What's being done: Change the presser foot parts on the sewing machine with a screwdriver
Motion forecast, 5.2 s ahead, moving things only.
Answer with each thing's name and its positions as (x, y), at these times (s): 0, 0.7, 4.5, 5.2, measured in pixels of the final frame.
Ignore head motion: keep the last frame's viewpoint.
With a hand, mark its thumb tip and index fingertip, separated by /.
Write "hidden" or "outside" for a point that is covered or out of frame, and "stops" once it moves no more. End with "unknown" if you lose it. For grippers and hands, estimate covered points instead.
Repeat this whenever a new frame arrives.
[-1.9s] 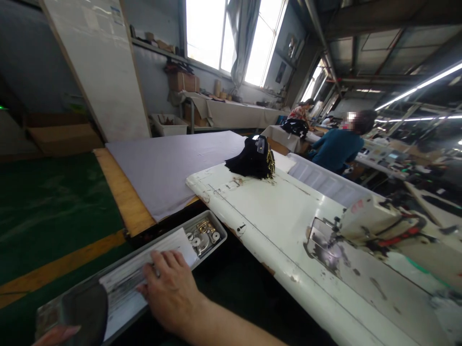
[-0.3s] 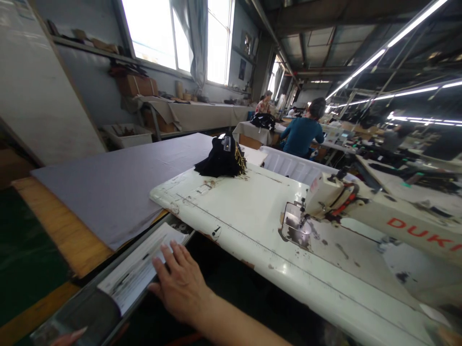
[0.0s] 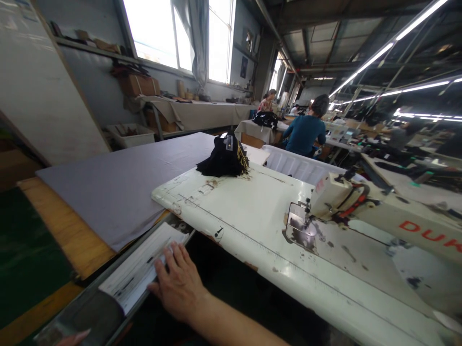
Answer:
gray parts drawer: (124, 286) (147, 254) hidden hidden
red-handled screwdriver: hidden hidden outside (406, 279)
right hand: (147, 291)/(156, 261) (162, 262)/(170, 242) unknown

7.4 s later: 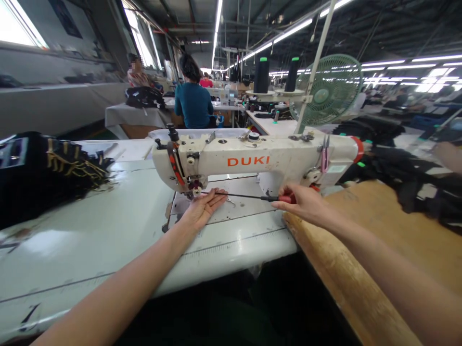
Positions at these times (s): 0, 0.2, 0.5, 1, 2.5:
red-handled screwdriver: (256, 198) (258, 203) (260, 201) (261, 196) (267, 208)
metal presser foot: (185, 213) (185, 213) (185, 213) (185, 213) (185, 203)
right hand: (274, 202)/(283, 203) (274, 201)/(282, 218) (279, 212)/(282, 207) (253, 215)/(252, 209) (190, 194)/(190, 194)

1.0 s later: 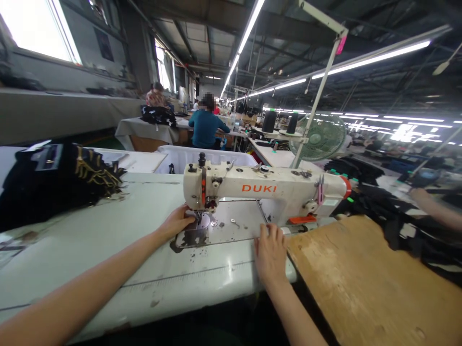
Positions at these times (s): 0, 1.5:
red-handled screwdriver: (266, 220) (271, 232)
right hand: (258, 238)/(257, 232) (201, 211)/(200, 212)

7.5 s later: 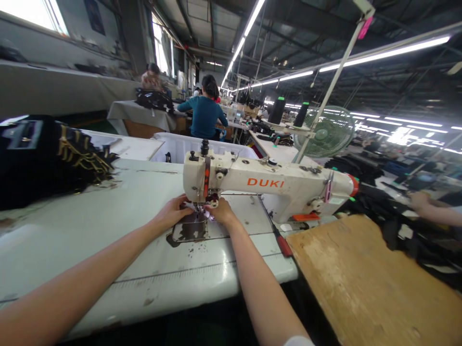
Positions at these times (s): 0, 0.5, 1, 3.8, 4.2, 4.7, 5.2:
metal presser foot: (212, 213) (221, 212) (175, 259) hidden hidden hidden hidden

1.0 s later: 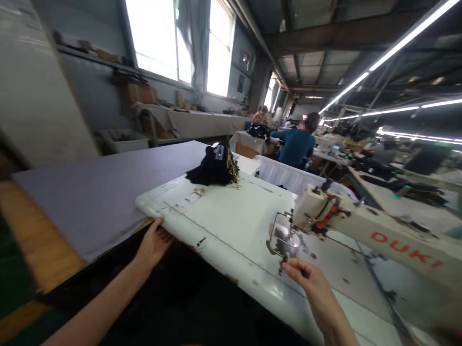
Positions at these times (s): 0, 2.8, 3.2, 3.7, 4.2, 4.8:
left hand: (160, 224)/(165, 226) (273, 274)/(265, 282) (283, 229)/(275, 231) (291, 226)/(287, 224) (294, 229)/(294, 226) (298, 229)/(296, 227)
right hand: (283, 264)/(283, 270) (356, 256)/(352, 253) (306, 243)/(300, 238) (297, 233)/(298, 234) (298, 233)/(302, 239) (300, 233)/(304, 239)

